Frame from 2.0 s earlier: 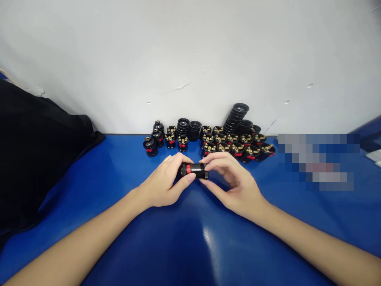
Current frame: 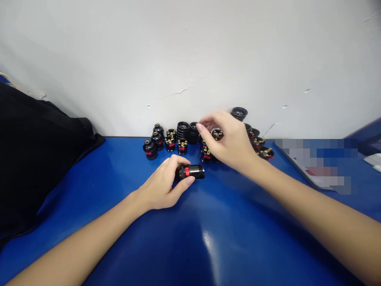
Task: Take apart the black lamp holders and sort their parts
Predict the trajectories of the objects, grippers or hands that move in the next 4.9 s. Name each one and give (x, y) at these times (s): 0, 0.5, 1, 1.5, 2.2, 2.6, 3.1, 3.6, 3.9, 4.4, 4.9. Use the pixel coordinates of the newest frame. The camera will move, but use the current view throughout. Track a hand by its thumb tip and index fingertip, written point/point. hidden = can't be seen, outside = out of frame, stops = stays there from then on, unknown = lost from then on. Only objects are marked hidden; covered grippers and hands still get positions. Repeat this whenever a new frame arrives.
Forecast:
black lamp holder body with red switch: (193, 172) (196, 173) (195, 174) (196, 174) (197, 179) (199, 179) (198, 176) (196, 174) (196, 175) (195, 173) (193, 170)
black lamp holder cap: (180, 172) (183, 173) (183, 172) (184, 172) (185, 176) (183, 173) (181, 154) (182, 119) (187, 122) (182, 123) (183, 125)
left hand: (192, 178)/(189, 166) (191, 172)/(188, 169) (184, 161)/(184, 168) (188, 165)/(186, 167) (191, 164)/(187, 168) (191, 173)/(189, 163) (185, 159)/(177, 155) (185, 125)/(186, 125) (190, 125)/(191, 127) (185, 125)/(184, 127) (191, 126)/(190, 122)
right hand: (200, 127)/(199, 130) (194, 173)/(192, 177) (196, 184)/(191, 172) (197, 182)/(199, 176) (203, 185)/(207, 198) (195, 175)/(199, 166) (196, 180)/(193, 167) (200, 179)/(195, 179) (200, 177)/(196, 176) (199, 177)/(196, 174) (203, 175)/(198, 169)

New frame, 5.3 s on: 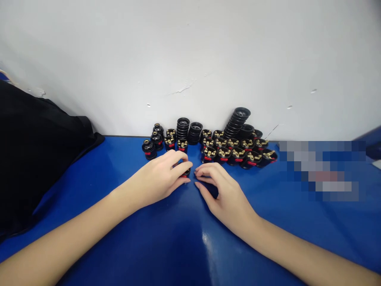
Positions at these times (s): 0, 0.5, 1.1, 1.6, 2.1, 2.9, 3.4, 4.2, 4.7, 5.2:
black lamp holder body with red switch: (185, 172) (168, 154) stops
black lamp holder body with red switch: (149, 150) (151, 150) (153, 150) (196, 169) (200, 177) (213, 186) (211, 183) (210, 190) stops
black threaded ring: hidden hidden hidden (205, 169) (207, 176) (219, 186) (219, 182) (217, 188) stops
black lamp holder cap: (148, 145) hidden hidden (182, 168) (187, 176) (199, 184) (197, 182) (194, 188) stops
left hand: (189, 177)/(193, 168) (169, 157)/(176, 149) (161, 158)/(159, 155) (193, 169)/(191, 164) (197, 180)/(200, 171) (206, 191)/(209, 179) (208, 187)/(207, 180) (205, 199)/(205, 183) stops
right hand: (201, 181)/(195, 180) (199, 186)/(190, 180) (199, 186)/(190, 180) (200, 175)/(199, 165) (203, 168)/(204, 176) (215, 178)/(218, 189) (213, 189)/(213, 183) (216, 194)/(211, 176) (215, 199)/(210, 176) (215, 197)/(211, 176)

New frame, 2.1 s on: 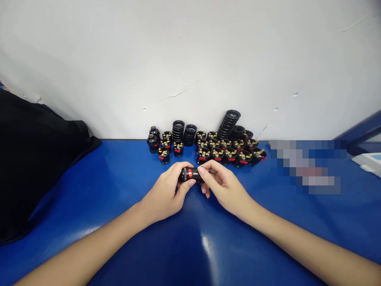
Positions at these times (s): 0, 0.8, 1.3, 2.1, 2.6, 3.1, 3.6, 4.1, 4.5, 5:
black lamp holder body with red switch: (193, 175) (204, 182) (202, 180) (201, 186) (201, 187) (202, 187) (201, 186) (201, 187) (200, 186) (199, 183)
black threaded ring: (201, 175) (212, 183) (212, 180) (210, 186) (211, 187) (211, 187) (211, 186) (212, 187) (211, 184) (210, 183)
black lamp holder cap: (182, 175) (192, 182) (190, 180) (187, 186) (188, 187) (188, 187) (188, 186) (188, 186) (188, 186) (186, 183)
left hand: (192, 179)/(194, 171) (201, 189)/(203, 178) (202, 185)/(201, 179) (200, 196)/(199, 181) (200, 198)/(201, 182) (200, 197)/(201, 181) (200, 197)/(200, 181) (200, 196)/(201, 182) (200, 196)/(200, 181) (198, 191)/(198, 178)
right hand: (197, 167)/(198, 175) (208, 176)/(212, 187) (206, 186)/(206, 181) (209, 191)/(205, 175) (208, 196)/(203, 175) (208, 194)/(204, 175) (209, 193)/(205, 173) (209, 196)/(206, 172) (209, 190)/(204, 176) (209, 194)/(210, 177)

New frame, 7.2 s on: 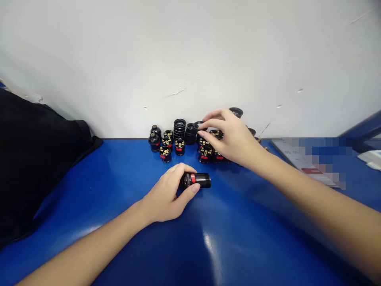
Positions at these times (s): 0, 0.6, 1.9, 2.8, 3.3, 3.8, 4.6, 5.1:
black lamp holder body with red switch: (199, 180) (198, 181) (198, 181) (198, 181) (198, 177) (195, 173) stops
black threaded ring: (200, 126) (193, 127) stops
black lamp holder cap: (186, 180) (186, 181) (186, 181) (186, 180) (185, 178) (180, 173) (176, 167) (177, 160)
left hand: (199, 185)/(197, 177) (199, 186)/(197, 178) (200, 186)/(198, 178) (199, 185)/(198, 178) (197, 182)/(189, 172) (183, 165)/(184, 169) (180, 163)/(175, 160) (180, 164)/(171, 161)
right hand: (201, 132)/(197, 132) (192, 130)/(188, 129) (184, 149)/(194, 142) (192, 136)/(193, 138) (190, 175)/(200, 190) (195, 184)/(196, 165) (196, 184)/(210, 188) (196, 184)/(195, 174)

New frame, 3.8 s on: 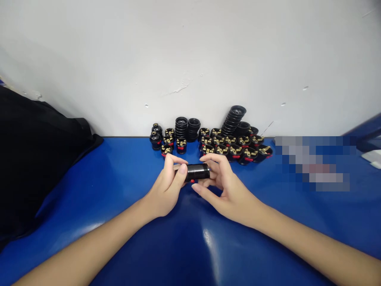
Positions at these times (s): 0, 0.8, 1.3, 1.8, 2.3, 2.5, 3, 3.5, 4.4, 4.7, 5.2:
black lamp holder body with red switch: (197, 172) (197, 174) (197, 175) (192, 166) (189, 153) (191, 150) (190, 145) stops
black lamp holder cap: (182, 172) (177, 166) (179, 159) (172, 156) (168, 145) (166, 135) (181, 114) (182, 119) stops
black lamp holder body with red switch: (156, 142) (156, 142) (156, 142) (156, 142) hidden hidden hidden hidden (155, 168) (197, 176) (201, 180)
black lamp holder cap: (155, 137) (155, 137) (155, 137) (155, 137) hidden hidden hidden hidden hidden (187, 173) (190, 179)
left hand: (185, 164)/(185, 168) (181, 162)/(176, 159) (182, 163)/(173, 159) (176, 159)/(171, 161) (169, 150)/(172, 150) (166, 142)/(170, 140) (179, 117)/(183, 117) (182, 122)/(186, 118) (151, 170)/(156, 169) (191, 179)/(199, 170) (197, 184)/(203, 173)
right hand: (197, 183)/(198, 163) (198, 183)/(212, 187) (197, 183)/(196, 173) (190, 173)/(190, 168) (186, 159)/(189, 154) (192, 151)/(192, 151) (190, 148)/(188, 143) (198, 161)/(193, 158) (209, 188)/(201, 185) (206, 189)/(201, 168) (208, 191)/(205, 173)

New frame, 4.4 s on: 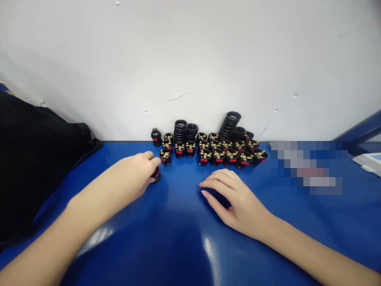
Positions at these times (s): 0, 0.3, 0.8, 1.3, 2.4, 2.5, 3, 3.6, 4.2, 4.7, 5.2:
black lamp holder body with red switch: (154, 172) (195, 180) (199, 184) (199, 183) (199, 185) (199, 185) (201, 184) (201, 184) (204, 187) stops
black lamp holder cap: hidden (185, 177) (188, 183) (187, 182) (185, 183) (184, 183) (187, 182) stops
left hand: (150, 174)/(155, 173) (189, 183)/(196, 174) (195, 188)/(201, 177) (195, 187)/(201, 177) (197, 188)/(199, 179) (195, 185)/(197, 176) (195, 194)/(197, 177) (198, 189)/(195, 180) (199, 195)/(198, 181) stops
right hand: (206, 191)/(199, 189) (203, 193)/(199, 172) (205, 195)/(202, 177) (205, 193)/(201, 178) (206, 195)/(202, 179) (206, 195)/(202, 179) (209, 194)/(206, 177) (210, 193)/(206, 181) (211, 196)/(205, 187) (211, 196)/(208, 191) (211, 195)/(211, 185)

